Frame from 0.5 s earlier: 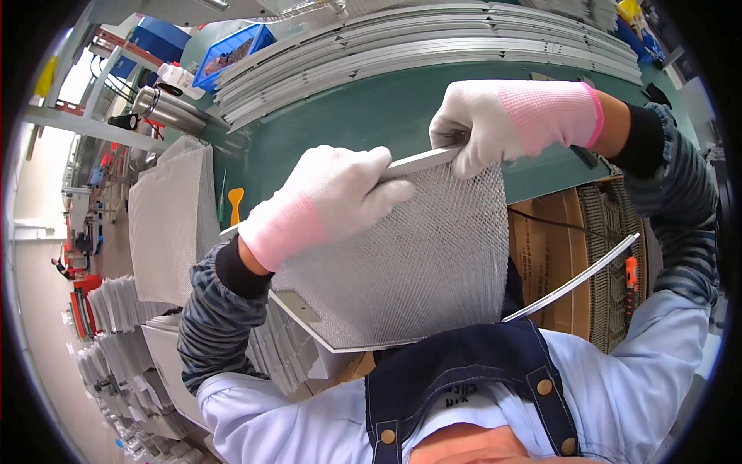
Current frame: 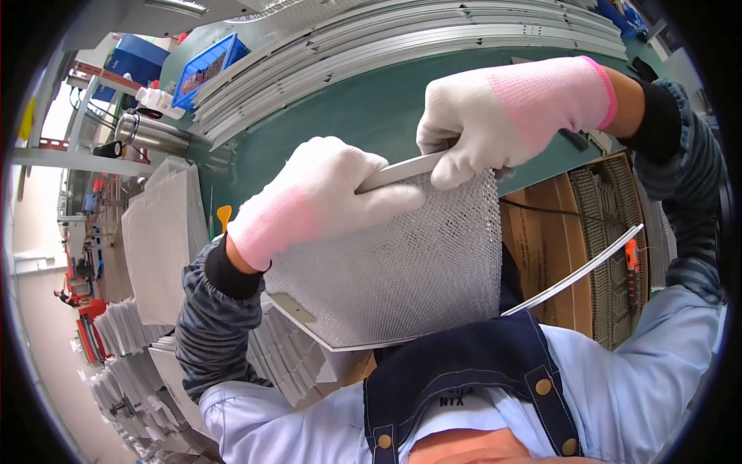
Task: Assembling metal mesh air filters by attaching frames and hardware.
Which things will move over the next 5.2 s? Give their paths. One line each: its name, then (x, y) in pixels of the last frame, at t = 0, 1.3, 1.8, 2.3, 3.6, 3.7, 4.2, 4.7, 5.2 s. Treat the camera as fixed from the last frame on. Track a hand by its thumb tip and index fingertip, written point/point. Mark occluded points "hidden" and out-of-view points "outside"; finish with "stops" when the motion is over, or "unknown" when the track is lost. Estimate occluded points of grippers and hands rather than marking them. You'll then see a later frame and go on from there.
metal mesh filter with aluminum frame: (388, 258) (336, 163) (378, 177) (358, 80) (419, 236) (402, 239) (378, 260) (376, 270) (370, 267)
left hand: (404, 203)/(371, 193) (337, 248)/(344, 227) (328, 259)/(329, 245) (233, 166)/(218, 139) (258, 207)/(268, 142) (266, 202)/(283, 144) (227, 206)/(245, 192) (232, 252)/(237, 249) (231, 252)/(219, 238)
right hand: (441, 182)/(463, 169) (464, 73)/(442, 48) (517, 138)/(499, 122) (592, 38)/(561, 8) (536, 74)/(487, 68) (514, 75)/(475, 74) (518, 48)/(455, 58) (511, 70)/(461, 75) (479, 67)/(441, 86)

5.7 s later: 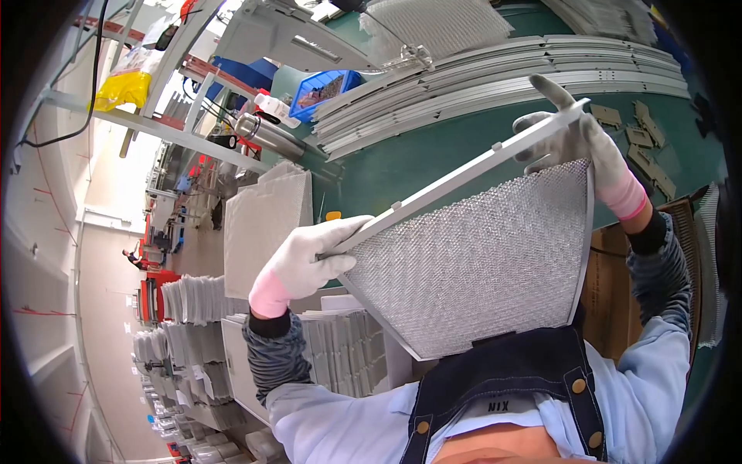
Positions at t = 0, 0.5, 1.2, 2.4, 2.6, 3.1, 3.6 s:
metal mesh filter with aluminum frame: (478, 262) (484, 246) (487, 244) (505, 252) (491, 252) (495, 227) (391, 117)
left hand: (349, 263)/(364, 214) (407, 222)/(428, 176) (466, 199)/(479, 177) (510, 194)/(495, 191) (513, 188)/(501, 184) (393, 194)/(362, 158) (301, 201)/(306, 191)
right hand: (585, 110)/(529, 111) (573, 121)/(545, 132) (554, 109)/(528, 131) (579, 169)/(580, 139) (565, 166)/(565, 146) (602, 150)/(585, 143) outside

